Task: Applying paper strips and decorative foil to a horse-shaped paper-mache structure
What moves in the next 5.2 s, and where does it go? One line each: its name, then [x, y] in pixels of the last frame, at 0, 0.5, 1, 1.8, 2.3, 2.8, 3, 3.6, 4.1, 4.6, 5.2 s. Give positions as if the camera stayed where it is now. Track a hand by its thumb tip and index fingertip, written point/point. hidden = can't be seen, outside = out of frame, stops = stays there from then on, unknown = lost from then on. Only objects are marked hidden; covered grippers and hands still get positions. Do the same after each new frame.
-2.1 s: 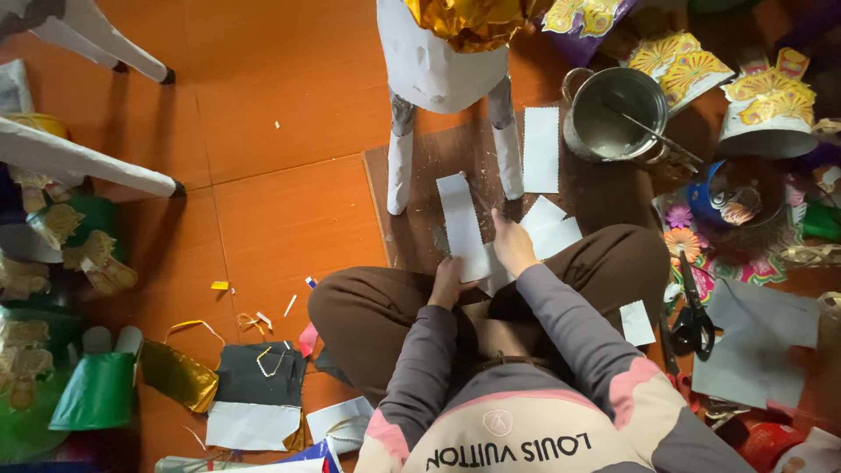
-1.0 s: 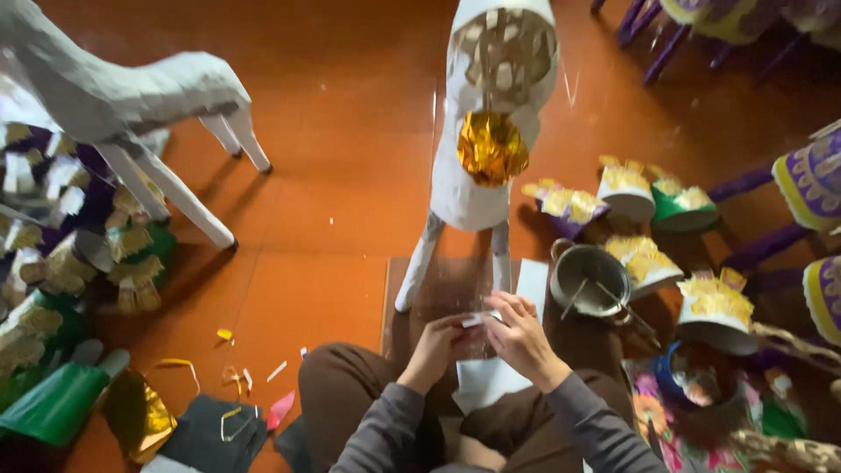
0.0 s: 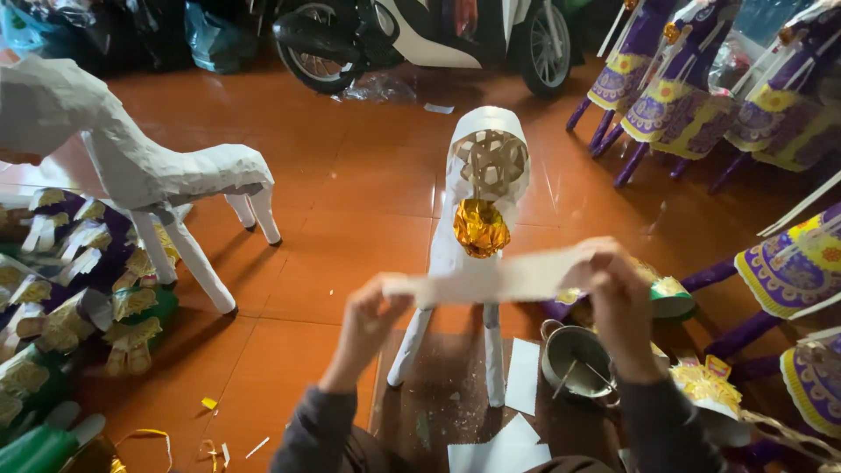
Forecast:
white paper strip with serrated edges: [493, 280] [492, 128] [484, 148] [476, 160] [479, 157] hidden hidden hidden hidden hidden hidden
white paper strip with serrated edges: [499, 459] [499, 459] [499, 459] [499, 459] [499, 459] [499, 459] [499, 459] [499, 459] [511, 456] [491, 441] [447, 413]
thin glue stick applicator: [564, 378] [564, 378] [564, 378] [564, 378] [564, 378] [564, 378] [564, 378] [564, 378] [587, 383] [556, 374] [513, 462]
left hand: [418, 299]/[415, 299] [388, 87]/[392, 130] [418, 128]/[417, 155] [449, 146]/[454, 152] [437, 184]/[449, 171] [421, 217]/[426, 202] [395, 315]/[400, 316] [473, 467]/[466, 438] [466, 467]/[461, 451] [450, 445]/[449, 444] [441, 448]/[437, 442]
right hand: [584, 272]/[577, 275] [581, 126]/[577, 158] [549, 156]/[536, 179] [523, 173]/[522, 169] [546, 178]/[520, 159] [516, 243]/[524, 229] [559, 342]/[557, 328] [560, 383]/[575, 376] [589, 403]/[585, 390] [551, 408]/[551, 399] [523, 468]/[513, 464]

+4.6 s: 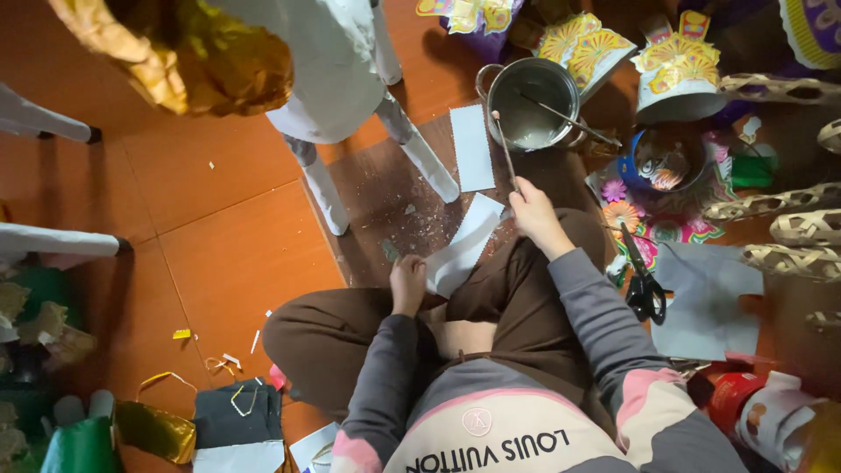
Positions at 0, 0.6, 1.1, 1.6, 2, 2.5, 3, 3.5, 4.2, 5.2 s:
white paper strip with serrated edges: [457, 252] [414, 233] [416, 234] [408, 231] [409, 234] [415, 239] [410, 239] [405, 231] [414, 237] outside
thin glue stick applicator: [506, 152] [496, 263] [416, 218] [460, 290] [461, 272] [396, 222] [403, 225] [422, 221] [565, 190] [565, 190]
left hand: [422, 263]/[421, 262] [418, 261]/[412, 255] [427, 265]/[425, 259] [411, 261]/[411, 264] [409, 262]/[412, 260] [419, 266]/[423, 262] [413, 266]/[406, 268] [417, 273]/[411, 269] [409, 238]/[413, 240] outside
right hand: [509, 194]/[507, 180] [495, 267]/[485, 266] [444, 258]/[426, 234] [487, 318]/[477, 304] [483, 301]/[475, 285] [424, 251]/[411, 232] [433, 254]/[419, 237] [462, 251]/[447, 235] [421, 233]/[426, 238] outside

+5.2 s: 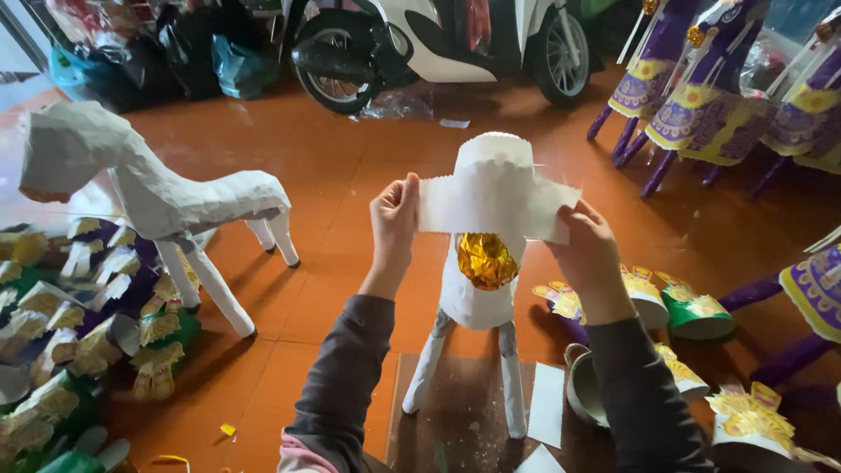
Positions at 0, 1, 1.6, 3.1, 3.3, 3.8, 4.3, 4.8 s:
white paper strip with serrated edges: [494, 206] [502, 198] [510, 198] hidden hidden hidden hidden hidden
white paper strip with serrated edges: [539, 462] [539, 462] [539, 462] outside outside [524, 461] [462, 442] [462, 449]
thin glue stick applicator: [622, 414] [622, 414] [622, 414] [622, 404] [613, 400] [577, 399] outside [471, 426]
left hand: [410, 173]/[411, 208] [443, 181]/[456, 203] [440, 210]/[439, 180] outside outside outside outside outside
right hand: [549, 213]/[555, 215] [544, 199]/[531, 211] [561, 223]/[564, 183] [624, 438]/[627, 423] [627, 431]/[623, 428] [573, 437]/[578, 427] outside [492, 454]/[484, 439]

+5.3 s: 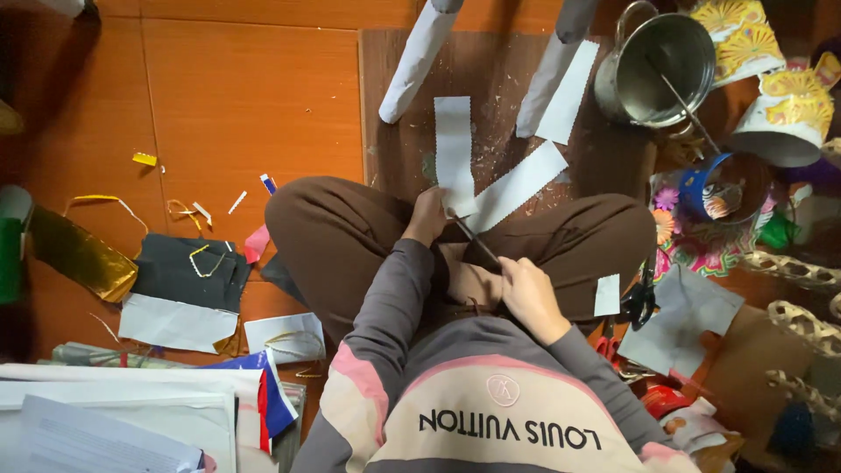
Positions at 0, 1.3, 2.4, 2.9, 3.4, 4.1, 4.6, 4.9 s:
white paper strip with serrated edges: [453, 154] [460, 164] [508, 149] [601, 88] hidden hidden hidden hidden
thin glue stick applicator: [477, 240] [476, 136] [742, 134] hidden hidden hidden hidden hidden
left hand: [446, 191]/[448, 185] [468, 199]/[456, 190] [494, 152]/[511, 158] [489, 30]/[496, 68] unknown
right hand: [507, 277]/[500, 263] [489, 171]/[480, 156] [586, 169]/[607, 135] [737, 164]/[742, 162] outside unknown

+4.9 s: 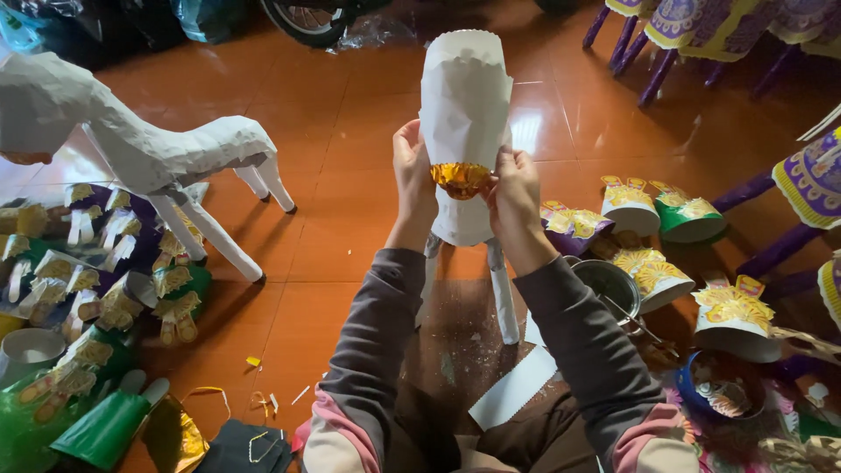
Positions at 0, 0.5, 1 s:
left hand: [425, 126]/[422, 122] [429, 129]/[428, 122] [437, 143]/[434, 132]
right hand: [508, 146]/[498, 155] [496, 136]/[488, 142] [483, 147]/[478, 146]

